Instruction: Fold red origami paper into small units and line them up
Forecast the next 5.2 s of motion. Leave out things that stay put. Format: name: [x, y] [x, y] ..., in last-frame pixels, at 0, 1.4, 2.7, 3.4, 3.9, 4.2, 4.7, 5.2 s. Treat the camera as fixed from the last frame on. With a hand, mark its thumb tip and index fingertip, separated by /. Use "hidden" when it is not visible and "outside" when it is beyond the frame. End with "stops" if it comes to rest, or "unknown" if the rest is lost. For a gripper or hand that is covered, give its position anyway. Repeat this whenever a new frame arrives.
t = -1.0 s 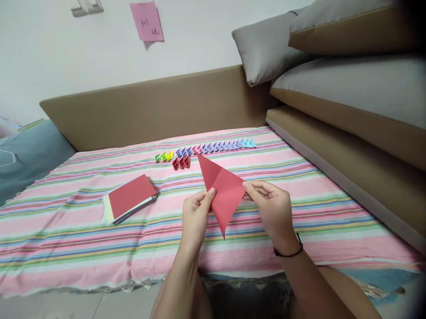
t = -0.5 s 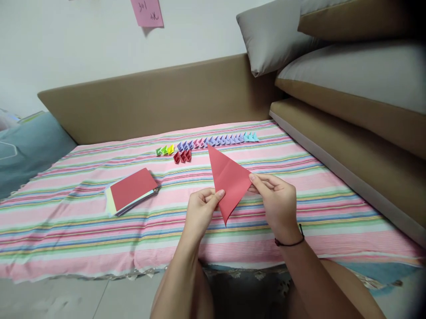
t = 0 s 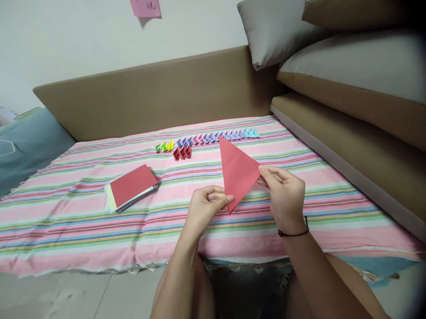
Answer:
red origami paper sheet: [237, 172] [243, 173] [222, 184] [223, 176] [228, 191] [229, 195] [220, 195] [230, 192]
left hand: [237, 200]/[230, 196] [236, 212]/[236, 206] [225, 181]/[223, 178] [214, 175]/[215, 177] [225, 186]/[225, 189] [224, 189]/[224, 194] [211, 188]/[215, 192] [207, 186]/[214, 188]
right hand: [263, 167]/[260, 166] [266, 166]/[264, 166] [243, 177]/[240, 173] [243, 178]/[256, 155] [234, 184]/[231, 182] [236, 186]/[235, 190] [246, 183]/[242, 176] [250, 183]/[244, 191]

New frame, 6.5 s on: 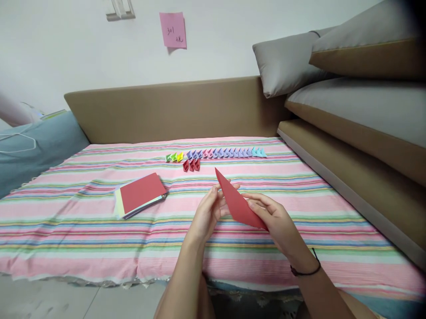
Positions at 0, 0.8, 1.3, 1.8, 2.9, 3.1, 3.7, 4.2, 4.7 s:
red origami paper sheet: [238, 204] [231, 201] [241, 215] [241, 210] [242, 194] [241, 195] [243, 209] [240, 215] [238, 209]
left hand: [219, 187]/[231, 181] [215, 190]/[224, 182] [224, 200]/[225, 198] [219, 195]/[213, 186] [215, 204]/[212, 194] [211, 198]/[211, 193] [241, 209]/[245, 210] [236, 209]/[240, 209] [233, 204]/[234, 206]
right hand: [250, 201]/[242, 194] [249, 221]/[234, 193] [261, 198]/[246, 204] [264, 198]/[261, 186] [274, 200]/[275, 192] [274, 200]/[275, 194] [258, 208]/[257, 209] [257, 207]/[257, 209] [254, 202]/[251, 199]

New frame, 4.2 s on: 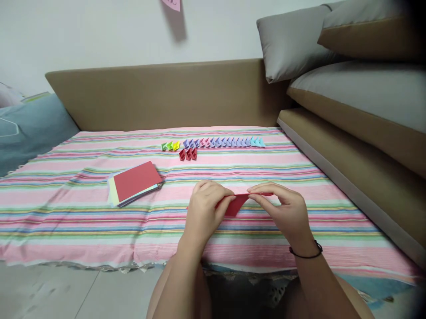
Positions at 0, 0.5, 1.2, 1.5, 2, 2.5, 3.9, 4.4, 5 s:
red origami paper sheet: [236, 203] [234, 197] [233, 198] [230, 197] [239, 202] [241, 191] [238, 188] [237, 205] [238, 195]
left hand: [232, 197]/[236, 198] [229, 193]/[229, 195] [227, 192]/[230, 194] [223, 191]/[226, 192] [233, 194]/[238, 196] [196, 182]/[200, 182] [225, 190]/[223, 182] [220, 187]/[223, 191] [225, 183]/[222, 179]
right hand: [253, 195]/[253, 197] [251, 190]/[247, 187] [257, 189]/[255, 192] [282, 182]/[279, 181] [247, 194]/[244, 198] [267, 189]/[263, 192] [249, 190]/[247, 179] [250, 195]/[244, 187] [245, 195]/[239, 184]

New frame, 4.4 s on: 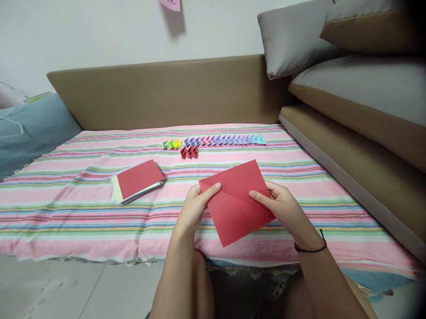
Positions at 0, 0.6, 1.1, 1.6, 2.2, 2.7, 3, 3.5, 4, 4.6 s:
red origami paper sheet: [238, 201] [239, 191] [242, 189] [240, 189] [242, 191] [242, 190] [242, 190] [241, 192] [248, 187] [246, 189]
left hand: [221, 184]/[224, 188] [226, 180]/[223, 175] [245, 192]/[238, 177] [240, 184]/[237, 180] [248, 188]/[240, 185] [248, 188]/[239, 183] [248, 189]/[239, 183] [247, 189]/[240, 187] [239, 188]/[232, 182] [237, 187]/[227, 180]
right hand: [251, 191]/[245, 184] [246, 191]/[240, 180] [247, 189]/[249, 172] [256, 183]/[254, 183] [258, 182]/[257, 183] [259, 182]/[255, 182] [260, 181]/[255, 182] [256, 181]/[252, 184] [267, 178]/[262, 178] [263, 180]/[260, 179]

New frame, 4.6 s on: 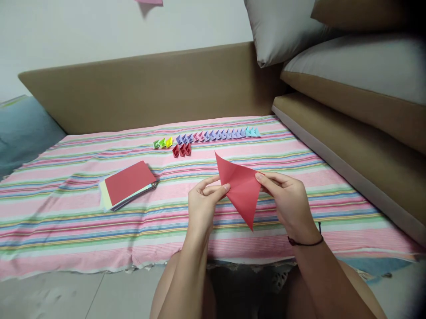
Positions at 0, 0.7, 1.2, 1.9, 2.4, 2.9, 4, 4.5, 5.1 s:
red origami paper sheet: [241, 186] [240, 190] [238, 192] [239, 196] [240, 196] [238, 196] [226, 199] [234, 202] [235, 204]
left hand: [230, 185]/[220, 178] [224, 184]/[210, 173] [220, 183]/[206, 172] [223, 185]/[217, 176] [216, 179]/[211, 174] [207, 178]/[197, 173] [187, 175]/[179, 175] [201, 183]/[203, 182] [225, 203]/[227, 204]
right hand: [258, 175]/[255, 175] [254, 178]/[251, 178] [252, 180]/[250, 180] [251, 182]/[250, 183] [252, 182]/[251, 183] [253, 183]/[252, 183] [240, 188]/[238, 188] [242, 190]/[243, 192] [241, 194]/[243, 195]

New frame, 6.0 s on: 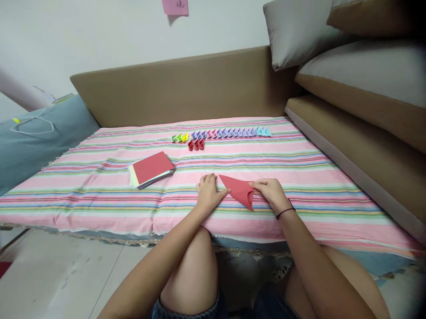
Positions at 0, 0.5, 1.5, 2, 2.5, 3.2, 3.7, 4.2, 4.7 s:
red origami paper sheet: [240, 190] [241, 190] [242, 193] [243, 193] [241, 189] [236, 179] [238, 190] stops
left hand: [228, 189]/[220, 177] [228, 186]/[230, 184] [244, 209]/[233, 183] [238, 199]/[233, 182] [238, 194]/[227, 175] [234, 191]/[234, 189] [228, 187]/[233, 189] [238, 206]/[234, 189] [242, 231]/[237, 188]
right hand: [247, 183]/[249, 185] [248, 184]/[249, 184] [247, 183]/[250, 184] [249, 183]/[251, 184] [250, 178]/[251, 176] [253, 172]/[254, 163] [248, 181]/[250, 178] stops

